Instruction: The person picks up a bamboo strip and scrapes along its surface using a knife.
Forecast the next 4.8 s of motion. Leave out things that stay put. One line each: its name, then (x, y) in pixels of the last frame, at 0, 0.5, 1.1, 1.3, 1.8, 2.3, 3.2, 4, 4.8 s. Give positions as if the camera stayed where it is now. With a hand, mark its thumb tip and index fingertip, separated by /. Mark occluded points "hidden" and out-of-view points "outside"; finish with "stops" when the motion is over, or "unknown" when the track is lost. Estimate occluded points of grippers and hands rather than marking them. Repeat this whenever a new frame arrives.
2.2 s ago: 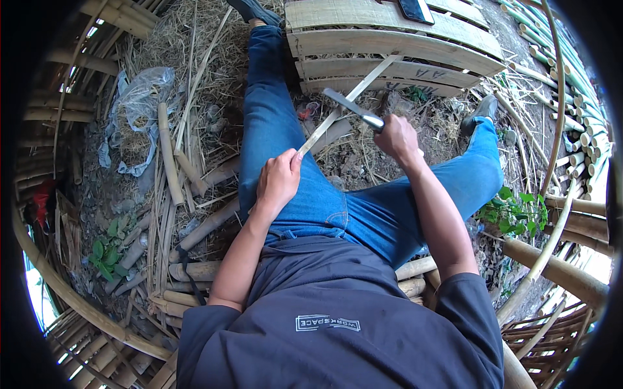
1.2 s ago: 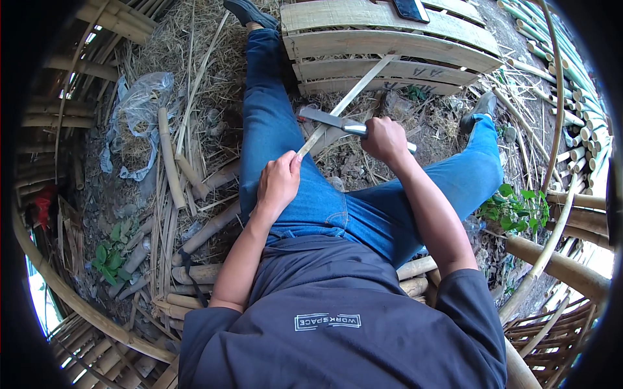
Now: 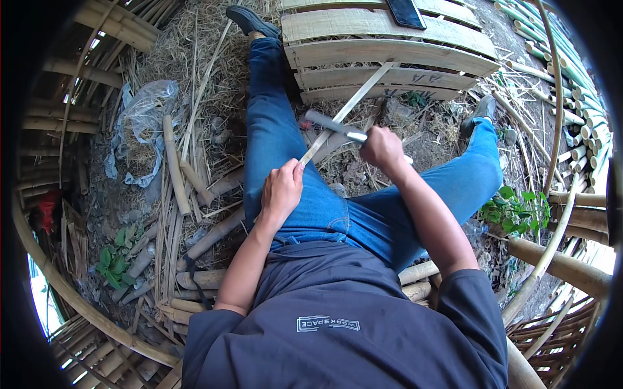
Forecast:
thin bamboo strip: (311, 152) (312, 152) (311, 153) (311, 154) (310, 159) (312, 152) (310, 152) (299, 142) (305, 144)
knife with metal handle: (351, 133) (362, 126) (352, 138) (356, 138) (341, 151) (360, 125) (374, 112) (356, 128) (356, 124)
left hand: (302, 160)/(297, 169) (302, 160)/(297, 168) (302, 159)/(297, 168) (303, 159)/(298, 168) (303, 160)/(298, 168) (303, 160)/(298, 169) (299, 157)/(296, 168) (248, 205)/(243, 215) (304, 139)/(306, 152)
right hand: (372, 142)/(375, 141) (378, 139)/(381, 135) (370, 148)/(374, 145) (374, 146)/(377, 142) (363, 150)/(366, 150) (379, 134)/(380, 136) (385, 130)/(390, 126) (372, 138)/(378, 136) (373, 136)/(378, 134)

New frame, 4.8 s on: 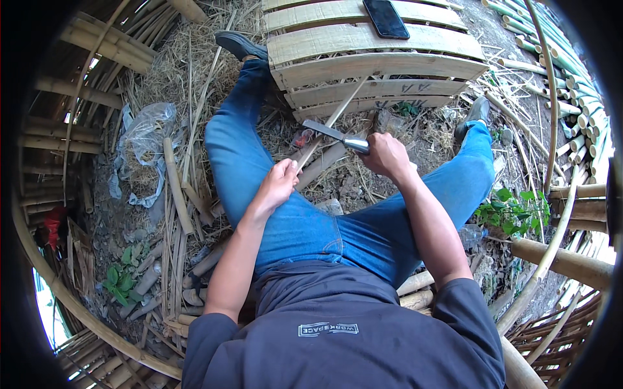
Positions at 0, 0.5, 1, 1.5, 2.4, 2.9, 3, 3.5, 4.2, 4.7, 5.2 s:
thin bamboo strip: (299, 163) (303, 191) (305, 197) (313, 193) (305, 198) stops
knife with metal handle: (348, 140) (346, 148) (339, 149) (346, 150) (359, 126) (353, 145) (350, 145) (347, 148) (351, 134) (350, 152) (353, 143)
left hand: (297, 158)/(300, 171) (311, 162)/(315, 171) (312, 160)/(315, 170) (319, 161)/(323, 173) (313, 162)/(318, 174) (322, 160)/(326, 173) (320, 160)/(325, 173) (318, 160)/(322, 172) stops
right hand: (364, 150)/(370, 148) (355, 160)/(368, 158) (348, 165)/(367, 155) (359, 162)/(371, 152) (376, 134)/(379, 133) (358, 153)/(370, 153) (357, 152)/(369, 153) (360, 152)/(366, 151) (369, 143)/(374, 141) (372, 155)/(375, 153) (372, 149)/(374, 147)

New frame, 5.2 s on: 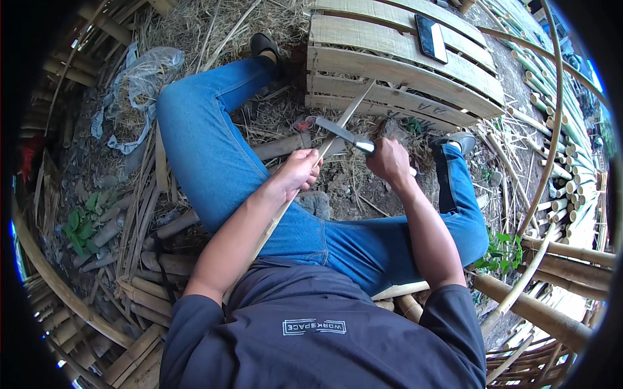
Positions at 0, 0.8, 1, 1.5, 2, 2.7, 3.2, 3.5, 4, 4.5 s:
knife with metal handle: (357, 142) (352, 146) (352, 145) (351, 145) (349, 142) (364, 132) (367, 126) (364, 130) (367, 128) (357, 138)
right hand: (374, 153)/(377, 152) (370, 154)/(373, 152) (370, 154)/(373, 153) (373, 151)/(373, 151) (367, 151)/(369, 150) (379, 145)/(382, 145) (382, 141)/(387, 139) (379, 145)/(381, 143) (383, 144)/(386, 144) (377, 148)/(380, 148)

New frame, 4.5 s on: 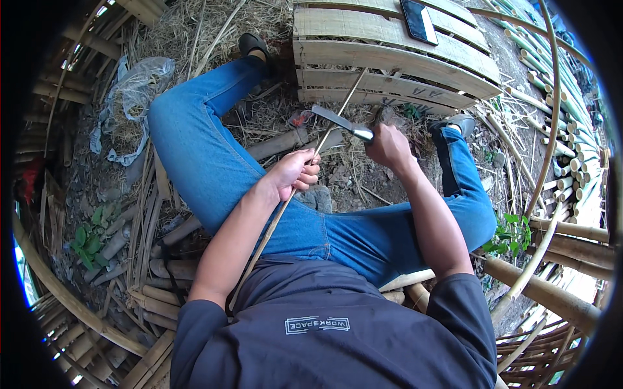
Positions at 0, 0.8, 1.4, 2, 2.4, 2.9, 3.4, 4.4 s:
knife with metal handle: (354, 128) (355, 144) (358, 136) (362, 121) (352, 137) (355, 138) (349, 145) (353, 141)
right hand: (375, 137)/(378, 137) (364, 156)/(378, 154) (377, 143)/(380, 144) (375, 140)/(383, 133) (362, 151)/(373, 146) (380, 146)/(382, 146) (372, 156)/(374, 154) (378, 150)/(380, 150)

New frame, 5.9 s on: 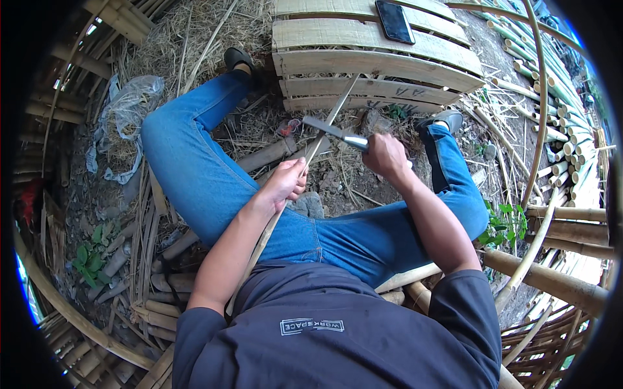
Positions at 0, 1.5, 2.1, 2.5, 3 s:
knife with metal handle: (347, 137) (334, 158) (363, 133) (346, 139) (362, 124)
right hand: (370, 148)/(372, 148) (358, 162)/(359, 161) (379, 145)/(382, 143) (367, 147)/(370, 146) (377, 140)/(379, 137)

